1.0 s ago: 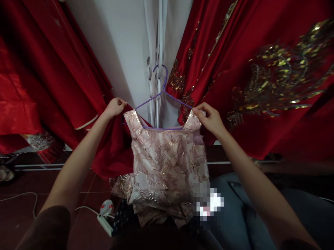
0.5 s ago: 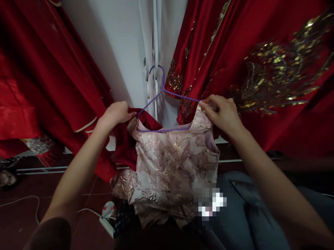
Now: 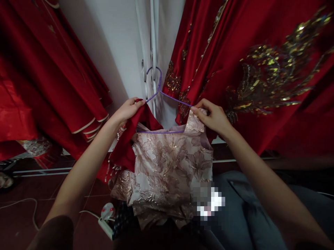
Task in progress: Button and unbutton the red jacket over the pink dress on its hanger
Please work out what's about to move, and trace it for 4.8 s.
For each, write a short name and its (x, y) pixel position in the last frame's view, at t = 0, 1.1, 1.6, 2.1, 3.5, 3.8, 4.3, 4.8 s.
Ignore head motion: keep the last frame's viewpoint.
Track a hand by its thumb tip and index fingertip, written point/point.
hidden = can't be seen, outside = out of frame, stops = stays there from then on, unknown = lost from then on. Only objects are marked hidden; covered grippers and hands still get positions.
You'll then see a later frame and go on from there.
red jacket with beaded clasps: (130, 138) (133, 133) (129, 136) (145, 123) (156, 126) stops
pink brocade dress: (171, 170) (151, 184) stops
purple wire hanger: (159, 99) (159, 99) (157, 99) (159, 96) (156, 91) stops
left hand: (147, 102)/(147, 105) (143, 113)/(139, 119) (141, 116)/(137, 121) (143, 115)/(139, 120) (156, 132)/(157, 126) (154, 135)/(153, 127) (153, 136)/(156, 132) (158, 135)/(158, 134)
right hand: (192, 110)/(195, 112) (175, 109)/(181, 116) (162, 124)/(165, 121) (205, 102)/(206, 100) (158, 131)/(160, 127) (161, 136)/(162, 128) (160, 133)/(158, 129) (162, 132)/(159, 124)

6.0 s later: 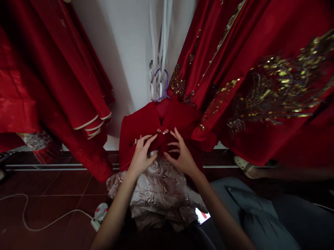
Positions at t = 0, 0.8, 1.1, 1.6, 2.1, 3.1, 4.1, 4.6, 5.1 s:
red jacket with beaded clasps: (161, 137) (159, 134) (160, 135) (158, 145) (161, 146) (161, 150) stops
left hand: (156, 151)/(158, 137) (127, 165)/(125, 151) (121, 166)/(124, 160) (162, 201)/(163, 189) (171, 195)/(174, 185) (144, 148)/(143, 142) (142, 147)/(143, 145) (143, 153)/(141, 147) (152, 169)/(154, 167)
right hand: (167, 154)/(177, 130) (178, 154)/(176, 148) (183, 154)/(182, 152) (180, 149)/(181, 143) (149, 155)/(147, 147) (149, 146)/(147, 141) (148, 145)/(146, 142) (156, 146)/(153, 144) (167, 164)/(166, 160)

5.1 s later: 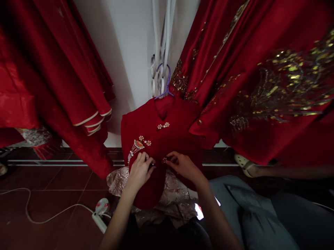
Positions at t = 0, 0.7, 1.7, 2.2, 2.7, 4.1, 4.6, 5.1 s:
left hand: (152, 166)/(154, 164) (151, 162)/(152, 161) (154, 164)/(155, 161) (150, 165)/(151, 160) (154, 164)/(154, 162) (146, 141)/(148, 140) (161, 130)/(163, 126) (166, 127)/(168, 127)
right hand: (168, 161)/(167, 158) (164, 161)/(168, 158) (158, 159)/(156, 158) (170, 157)/(167, 157) (159, 162)/(160, 159) (164, 169)/(164, 166) (169, 177)/(167, 173) (170, 170)/(166, 165)

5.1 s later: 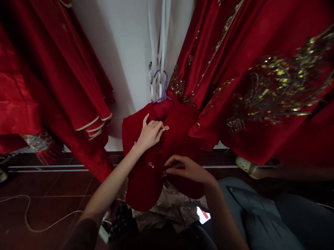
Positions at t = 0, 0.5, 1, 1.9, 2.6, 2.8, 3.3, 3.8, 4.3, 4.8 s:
red jacket with beaded clasps: (162, 150) (158, 150) (161, 115) (122, 173) stops
pink brocade dress: (168, 207) (168, 207) (168, 207) (167, 173) (163, 176) (164, 177) (168, 178) (171, 176) (176, 178) (171, 176)
purple wire hanger: (164, 93) (164, 93) (164, 93) (164, 93) (164, 93) (164, 93) (164, 93) (164, 93) (164, 93) (168, 103)
left hand: (165, 130)/(167, 130) (146, 124)/(147, 115) (127, 118)/(123, 108) (129, 128)/(127, 120) (120, 135)/(122, 133) (142, 137)/(143, 134) (166, 140)/(165, 140) (165, 141)/(164, 141) (172, 143)/(172, 144) (150, 129)/(152, 127)
right hand: (169, 172)/(166, 167) (158, 114)/(166, 113) (185, 115)/(188, 118) (194, 113)/(193, 111) (202, 135)/(202, 135) (194, 146)/(191, 143) (201, 123)/(199, 123) (219, 129)/(217, 127) (204, 110)/(202, 110) (194, 107)/(193, 108)

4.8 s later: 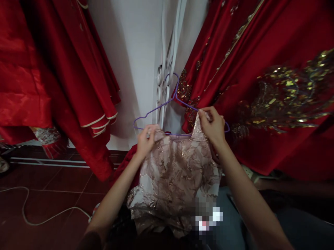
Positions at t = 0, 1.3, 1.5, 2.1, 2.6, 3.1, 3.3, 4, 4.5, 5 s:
red jacket with beaded clasps: (127, 170) (127, 170) (127, 170) (127, 170) (127, 170) (125, 171) (124, 172) (124, 175) (122, 161) (137, 148)
pink brocade dress: (176, 179) (176, 177) (170, 176) (173, 176) (172, 177) (171, 176) (172, 175) (172, 176) (172, 175) (175, 176)
left hand: (156, 130)/(157, 129) (129, 125)/(130, 124) (131, 115)/(133, 115) (125, 124)/(126, 123) (133, 120)/(138, 126) unknown
right hand: (201, 112)/(200, 114) (201, 112)/(200, 113) (195, 114)/(194, 115) (199, 111)/(199, 112) (195, 114)/(195, 115) (194, 114)/(195, 116) stops

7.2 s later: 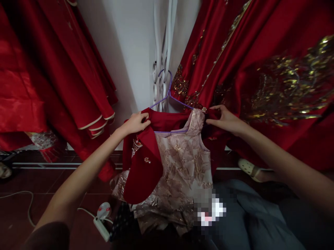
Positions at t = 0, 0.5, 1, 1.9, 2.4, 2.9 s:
red jacket with beaded clasps: (145, 149) (144, 150) (159, 137) (160, 142) stops
left hand: (149, 122)/(147, 123) (149, 123)/(147, 124) (147, 120)/(144, 122) (162, 136)/(165, 128) (162, 137)/(162, 133) (166, 138)/(166, 135)
right hand: (206, 119)/(209, 109) (209, 99)/(212, 111) (165, 139)/(167, 139) (166, 135)/(167, 130) (168, 135)/(167, 130) (170, 135)/(167, 127)

